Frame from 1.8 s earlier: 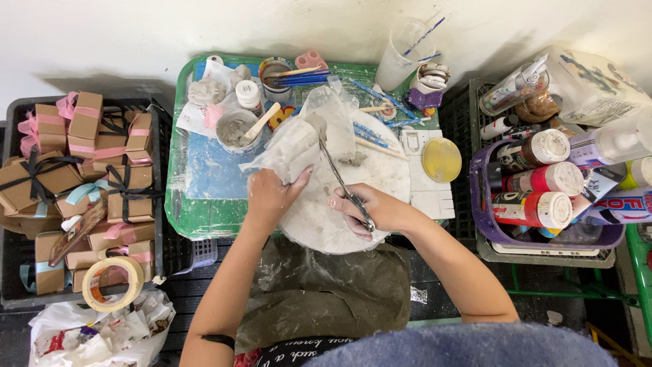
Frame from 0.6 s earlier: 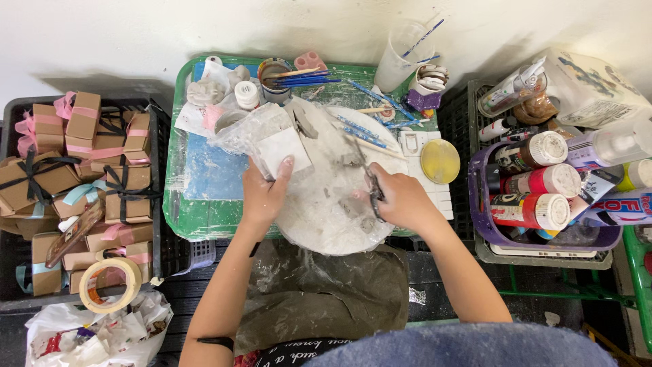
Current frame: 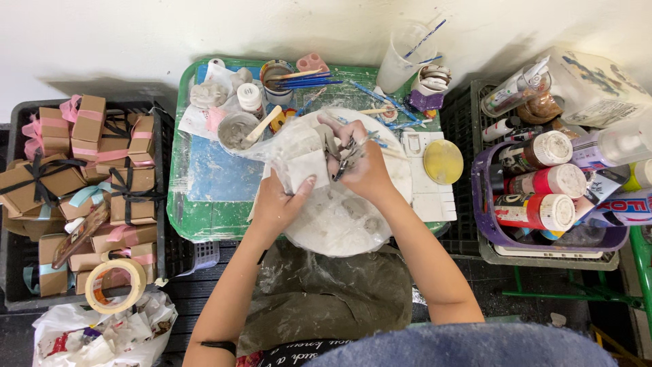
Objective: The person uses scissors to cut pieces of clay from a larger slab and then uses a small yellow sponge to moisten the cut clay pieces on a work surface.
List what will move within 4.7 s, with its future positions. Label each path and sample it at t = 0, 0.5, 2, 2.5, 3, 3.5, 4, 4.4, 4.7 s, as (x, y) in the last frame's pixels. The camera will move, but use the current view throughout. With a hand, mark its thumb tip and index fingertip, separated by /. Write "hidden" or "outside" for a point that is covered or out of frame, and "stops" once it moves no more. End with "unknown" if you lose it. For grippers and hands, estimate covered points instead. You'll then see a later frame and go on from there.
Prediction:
metal scissors with black handles: (346, 158) (367, 154) (394, 196) (345, 220) (335, 217) (342, 234) (343, 229) (344, 227) (346, 224)
clay slab in plastic wrapper: (302, 158) (286, 156) (230, 185) (259, 184) (287, 188) (300, 190) (303, 185) stops
cut gray clay pieces: (330, 141) (351, 151) (347, 173) stops
left hand: (312, 180)/(296, 161) (293, 174)/(289, 159) (226, 199)/(225, 187) (272, 200)/(268, 191) (302, 205)/(296, 186) (297, 189)/(283, 176) (297, 187)/(286, 170) (308, 195)/(291, 171) (311, 197)/(293, 169)
right hand: (331, 158)/(348, 143) (348, 157)/(364, 146) (393, 205)/(404, 192) (325, 232)/(319, 183) (333, 244)/(326, 229) (331, 256)/(337, 240) (333, 248)/(340, 240) (338, 248)/(342, 237) (337, 244)/(344, 239)

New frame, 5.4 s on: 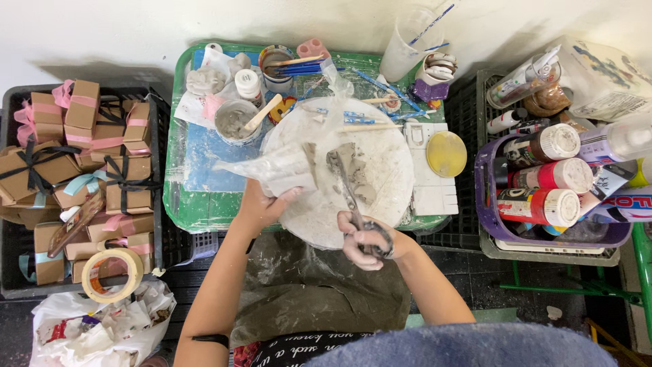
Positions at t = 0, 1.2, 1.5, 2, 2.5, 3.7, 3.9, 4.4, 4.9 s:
metal scissors with black handles: (358, 216) (356, 215) (370, 175) (338, 173) (368, 168) stops
clay slab in plastic wrapper: (286, 170) (130, 216) (175, 205) (192, 196) (183, 191) (204, 194) (201, 194) (198, 180) (196, 183)
left hand: (297, 191)/(295, 175) (126, 227)/(135, 214) (184, 211)/(186, 202) (204, 206)/(201, 231) (242, 204)/(214, 192) (242, 209)/(182, 166) (231, 213)/(186, 162) (216, 214)/(208, 149) (340, 187)/(341, 167)
right hand: (358, 233)/(358, 233) (391, 220)/(388, 195) (401, 190)/(413, 168) (383, 183)/(392, 182) (305, 270)/(300, 267) (296, 273)/(294, 264) (297, 284)/(294, 278) (365, 190)/(367, 180) (361, 195)/(362, 167)

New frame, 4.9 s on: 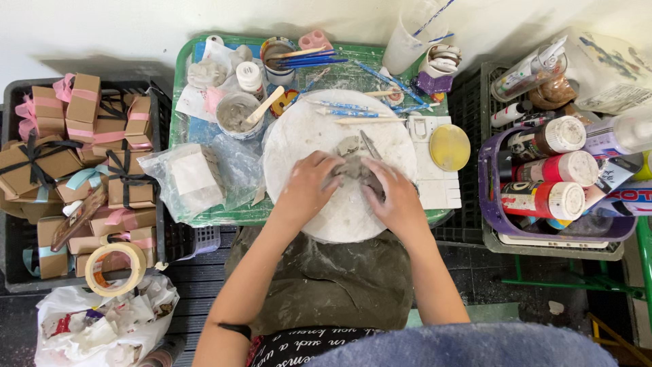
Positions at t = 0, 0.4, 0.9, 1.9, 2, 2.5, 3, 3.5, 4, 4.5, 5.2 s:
metal scissors with black handles: (372, 149) (372, 149) (372, 149) (372, 149) (372, 149) (372, 149) (372, 149) (372, 149) (403, 149) (460, 187) (433, 184)
left hand: (342, 181)/(343, 160) (320, 182)/(315, 164) (348, 202)/(348, 184) (333, 184)/(338, 159) (334, 181)/(336, 150) (359, 178)/(348, 146) (348, 167)/(347, 139) (331, 162)/(339, 137) (347, 183)/(351, 158) (348, 180)/(345, 144) (336, 180)/(339, 161)
right hand: (363, 189)/(364, 160) (363, 181)/(365, 163) (353, 195)/(351, 180) (353, 165)/(347, 143) (360, 153)/(357, 135) (363, 122)/(358, 109) (376, 139)/(379, 135) (369, 153)/(371, 150) (398, 193)/(405, 171) (456, 208)/(466, 194) (370, 196)/(374, 174)

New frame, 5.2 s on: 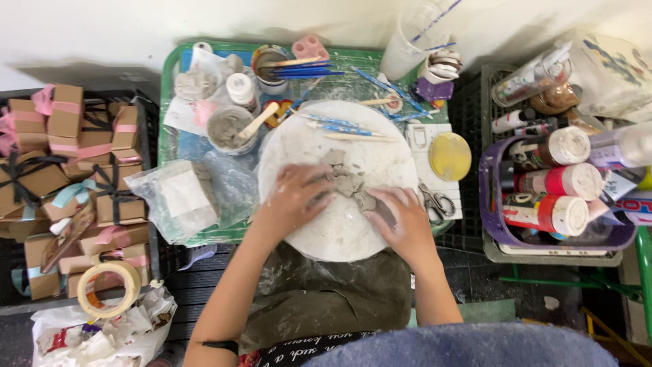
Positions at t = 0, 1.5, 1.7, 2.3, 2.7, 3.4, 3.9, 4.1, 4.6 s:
clay slab in plastic wrapper: (185, 197) (187, 183) (299, 162) (303, 196) (300, 202) (309, 205) (316, 200) (305, 182) (301, 182)
left hand: (331, 199)/(335, 180) (218, 201)/(129, 176) (318, 200)/(255, 136) (313, 232)/(277, 158) (290, 193)/(278, 169) (276, 171)/(289, 177) (279, 154)/(294, 167) (263, 161)/(274, 162) (298, 175)/(266, 161)
right hand: (366, 215)/(370, 193) (303, 223)/(308, 182) (347, 187)/(361, 139) (335, 203)/(331, 197) (325, 202)/(326, 202) (332, 176)/(322, 165) (340, 164)/(333, 171) (346, 166)/(350, 162) (430, 200)/(441, 190)

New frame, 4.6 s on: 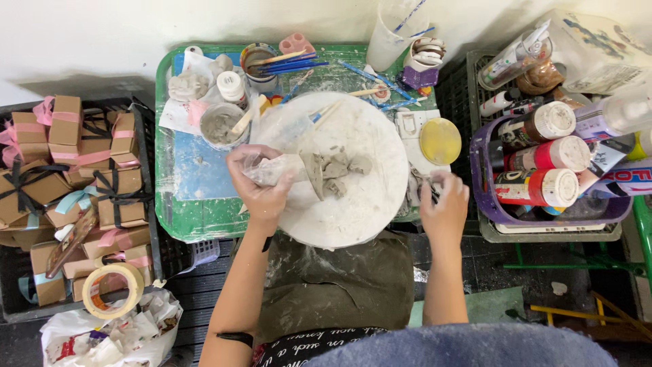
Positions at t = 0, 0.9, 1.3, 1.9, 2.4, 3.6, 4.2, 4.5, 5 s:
metal scissors with black handles: (420, 183) (444, 207) (418, 232) (355, 249) (359, 242) (365, 219) (352, 220) stops
clay slab in plastic wrapper: (291, 173) (303, 198) (286, 180) (293, 184) (297, 185) (290, 185) (287, 182) stops
left hand: (286, 166)/(253, 153) (323, 208)/(300, 177) (304, 203)/(295, 180) (306, 203)/(299, 180) (306, 202)/(300, 178) (306, 193)/(301, 169) (304, 190)/(299, 166) (304, 191)/(298, 167) (298, 195)/(298, 173)
right hand: (423, 184)/(434, 174) (439, 211)/(442, 190) (406, 249)/(404, 208) (352, 273)/(346, 246) (346, 269)/(348, 235) (378, 244)/(363, 212) (330, 171)/(334, 167) (334, 163)/(335, 161) (414, 140)/(421, 117)

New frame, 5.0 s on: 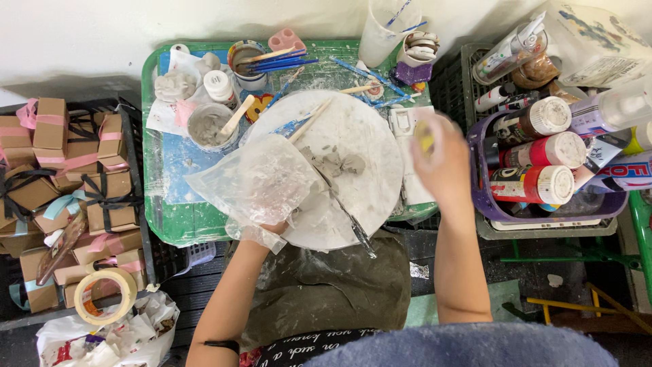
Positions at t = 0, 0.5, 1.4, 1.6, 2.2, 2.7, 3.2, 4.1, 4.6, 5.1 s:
metal scissors with black handles: (349, 217) (345, 212) (334, 210) (361, 223) (367, 211) (345, 214) (338, 221) (345, 212) (342, 181) (339, 157)
clay slab in plastic wrapper: (283, 181) (280, 183) (282, 179) (280, 179) (265, 179) (275, 185) (293, 193) stops
left hand: (297, 195)/(296, 173) (294, 190)/(284, 166) (292, 180)/(275, 163) (298, 188)/(274, 178) (252, 192)/(240, 161) (239, 183)/(253, 158) (267, 186)/(258, 168) (262, 169)/(272, 156) (283, 172)/(283, 160) (296, 181)/(286, 163)
right hand: (413, 139)/(420, 116) (360, 235)/(354, 210) (357, 240)/(336, 217) (351, 255)/(348, 223) (366, 222)/(367, 191) (350, 243)/(345, 207) (336, 252)/(333, 203) (357, 228)/(346, 202) (339, 208)/(343, 174) (325, 195)/(327, 164)

